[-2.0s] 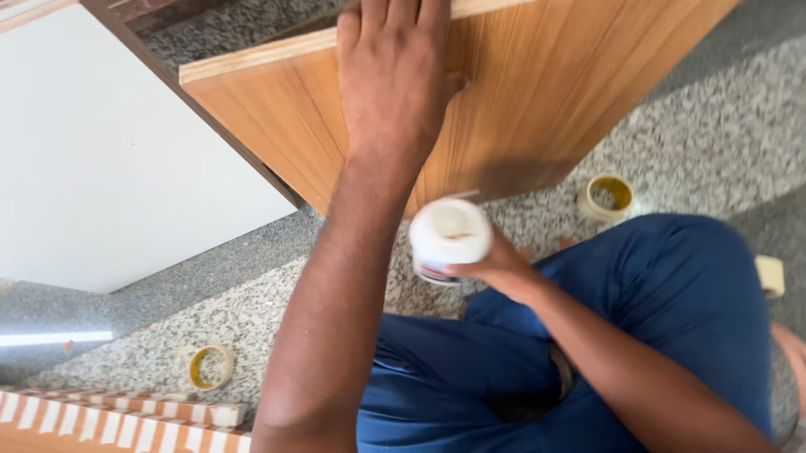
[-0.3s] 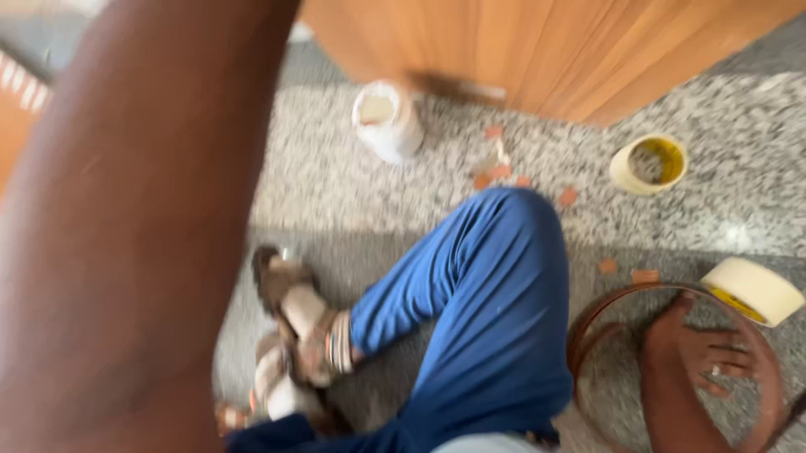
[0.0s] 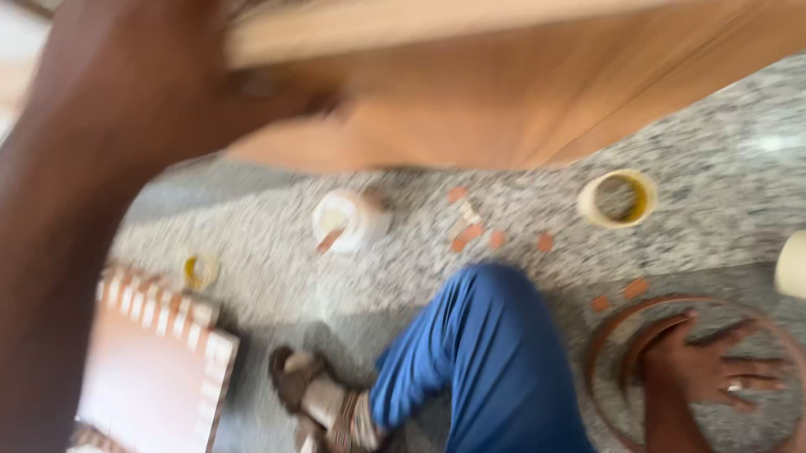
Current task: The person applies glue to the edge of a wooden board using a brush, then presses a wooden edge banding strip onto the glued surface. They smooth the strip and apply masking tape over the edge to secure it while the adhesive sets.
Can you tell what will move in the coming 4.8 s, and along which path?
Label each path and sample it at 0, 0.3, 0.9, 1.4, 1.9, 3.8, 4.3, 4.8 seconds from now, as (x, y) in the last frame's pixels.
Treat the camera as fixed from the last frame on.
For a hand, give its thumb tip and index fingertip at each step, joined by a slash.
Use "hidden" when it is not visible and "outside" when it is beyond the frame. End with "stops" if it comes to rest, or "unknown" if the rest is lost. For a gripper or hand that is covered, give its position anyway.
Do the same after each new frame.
wood-grain board: (491, 88) (462, 143) (317, 172) (210, 145) (295, 195) hidden outside outside
coil of brown edge banding: (695, 377) (695, 377) (695, 377) (695, 377) (695, 377) (733, 357) (735, 91) (707, 72)
wider masking tape roll: (793, 264) (793, 264) (793, 264) (793, 264) (793, 264) (793, 264) (793, 264) (799, 228)
left hand: (310, 127)/(271, 10) (274, 117)/(273, 73) (235, 182)/(247, 148) (214, 173)/(192, 114) (298, 191)/(246, 100) unknown
right hand: (698, 304)/(762, 323) (687, 312)/(743, 335) (586, 313)/(622, 324) (686, 402)/(631, 358) (538, 425)/(585, 420) (641, 314)/(665, 305) (585, 165)/(609, 143) (797, 257)/(786, 262)

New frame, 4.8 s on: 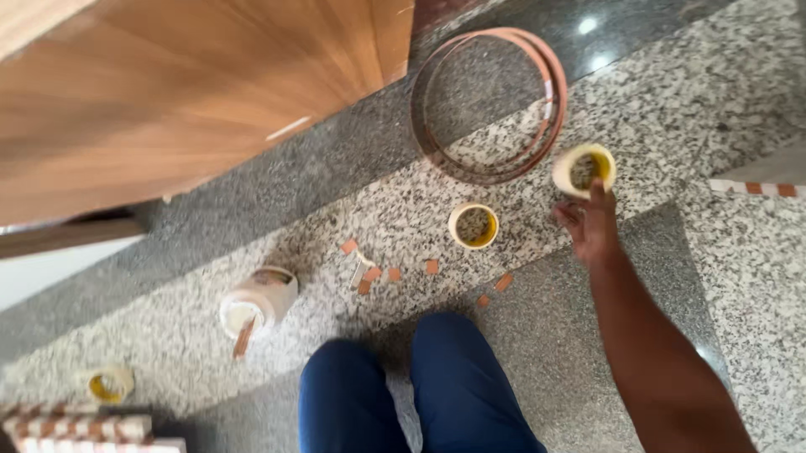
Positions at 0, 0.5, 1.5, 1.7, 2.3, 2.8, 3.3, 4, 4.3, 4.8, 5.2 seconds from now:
wood-grain board: (215, 116) (211, 126) (210, 134) (209, 137) (125, 121) (60, 120) (76, 172) (58, 231) (76, 182) (78, 161) (57, 151)
flat glue spreader stick: (244, 337) (244, 337) (244, 337) (244, 337) (244, 337) (244, 337) (244, 337) (255, 330) (260, 327) (261, 312) (274, 330)
narrower masking tape roll: (474, 226) (498, 183) (492, 189) stops
wider masking tape roll: (584, 171) (552, 154) stops
bunch of small edge banding scraps: (368, 271) (368, 271) (522, 283) (477, 309) (477, 309) hidden hidden hidden hidden hidden hidden
right hand: (598, 185)/(598, 189) (509, 208)/(503, 204) (530, 332)/(522, 296) (514, 336)/(509, 349) (529, 298)/(542, 307) (345, 222)/(361, 189) (60, 212)/(70, 135) (75, 243)/(80, 145) (87, 199)/(96, 102) (91, 184)/(109, 100) (61, 184)/(61, 82)

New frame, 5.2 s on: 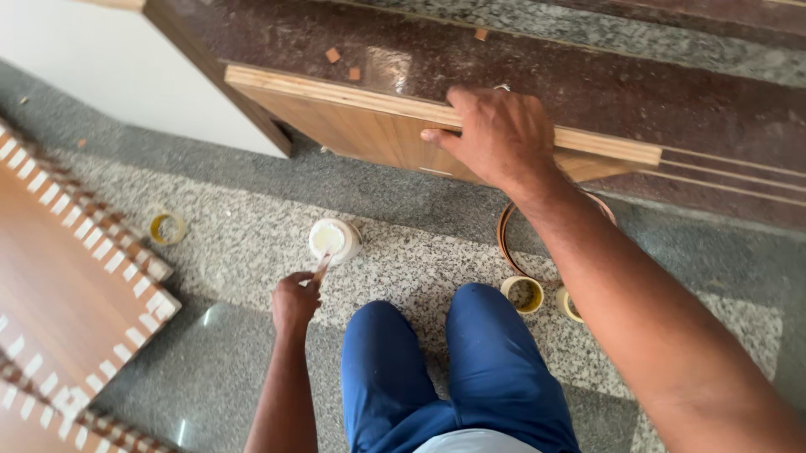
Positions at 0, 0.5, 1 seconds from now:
wood-grain board: (435, 132) (420, 136) (421, 143)
left hand: (315, 281)/(312, 277) (325, 282)/(314, 281) (321, 298)/(312, 295)
right hand: (423, 142)/(463, 119) (423, 136)/(465, 119) (430, 133)/(463, 93)

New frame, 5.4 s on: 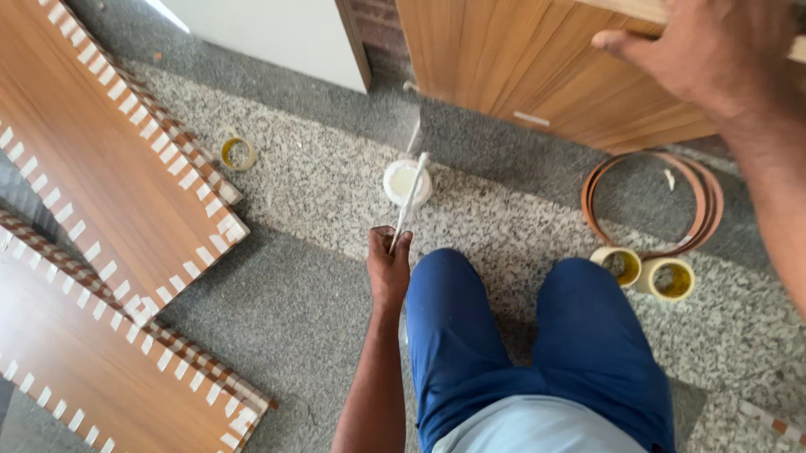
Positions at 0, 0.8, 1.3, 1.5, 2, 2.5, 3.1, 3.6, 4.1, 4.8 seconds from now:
wood-grain board: (567, 69) (564, 65) (567, 49) (556, 42) (554, 51) (554, 43) (558, 45) (561, 49) (567, 42) (561, 47)
flat glue spreader stick: (409, 201) outside outside (444, 8) outside outside (530, 43) outside (548, 21) outside
left hand: (404, 232)/(399, 236) (373, 63)/(350, 53) (403, 77)/(384, 77) (419, 85)/(398, 83) outside/(417, 1) (450, 42)/(448, 56) (493, 108)/(489, 118) (526, 82)/(505, 71) (495, 106)/(486, 96) (324, 17)/(304, 7)
right hand: (610, 53)/(669, 2) (729, 97)/(708, 97) (727, 77)/(735, 70) (703, 74)/(760, 53) (697, 82)/(754, 72) (710, 76)/(760, 65) (697, 79)/(777, 50) (687, 80)/(767, 50) (689, 80)/(771, 50) (697, 81)/(776, 47)

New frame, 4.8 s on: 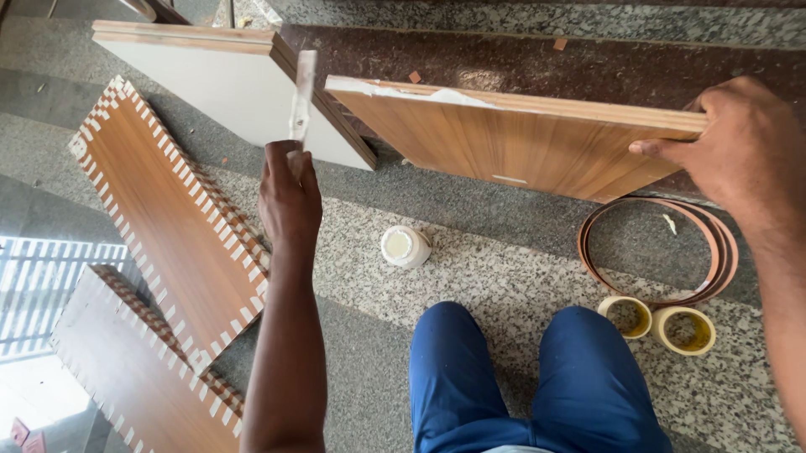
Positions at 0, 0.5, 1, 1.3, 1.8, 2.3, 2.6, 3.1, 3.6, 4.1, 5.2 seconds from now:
flat glue spreader stick: (302, 101) (311, 81) (379, 90) (423, 139) (425, 84) (385, 108) (479, 100) (432, 130) (446, 129) (468, 164) (496, 91)
left hand: (305, 153)/(290, 148) (310, 131)/(300, 128) (391, 146)/(382, 147) (405, 197)/(396, 193) (427, 149)/(416, 150) (395, 170)/(384, 167) (457, 161)/(447, 159) (420, 196)/(412, 192) (436, 193)/(427, 188) (456, 226)/(447, 219) (461, 138)/(452, 133)
right hand: (637, 159)/(706, 123) (635, 161)/(706, 136) (634, 162)/(705, 136) (636, 159)/(708, 134) (627, 165)/(690, 130) (629, 163)/(690, 136) (625, 167)/(688, 138) (624, 166)/(688, 134) (626, 164)/(689, 133) (647, 145)/(702, 122) (646, 120)/(673, 99)

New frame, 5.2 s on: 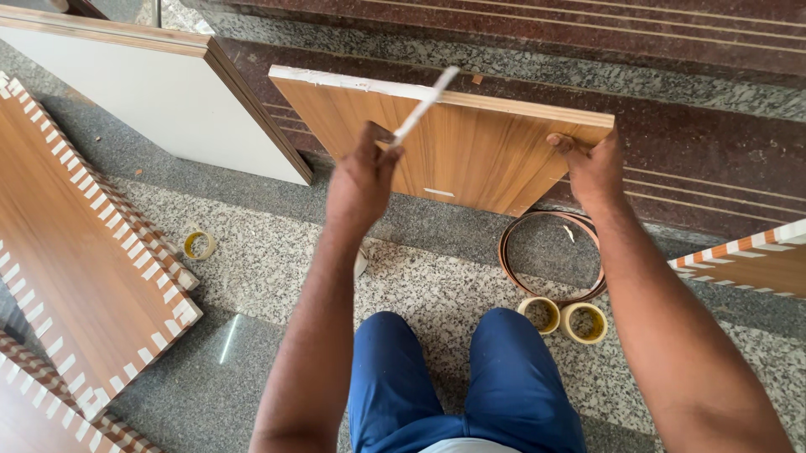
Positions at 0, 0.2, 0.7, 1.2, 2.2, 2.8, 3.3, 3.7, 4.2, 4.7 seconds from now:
wood-grain board: (443, 145) (444, 144) (442, 145) (436, 145) (429, 148) (433, 147) (422, 145) (415, 154) (412, 153) (417, 147)
flat glue spreader stick: (424, 106) (428, 100) (389, 110) (444, 96) (483, 129) (530, 123) (504, 140) (549, 131) (536, 152) (590, 164)
left hand: (393, 147)/(385, 142) (419, 155)/(410, 150) (390, 165)/(379, 162) (446, 155)/(430, 152) (484, 185)/(467, 176) (511, 166)/(499, 163) (492, 201)/(478, 192) (542, 193)/(521, 186) (540, 202)/(519, 194) (558, 222)/(538, 210)
right hand: (550, 137)/(570, 121) (551, 140)/(570, 124) (545, 140)/(565, 125) (545, 139)/(567, 122) (538, 141)/(561, 125) (540, 138)/(555, 126) (534, 146)/(546, 135) (537, 156)/(545, 142) (535, 156)/(546, 141) (533, 155)/(537, 143)

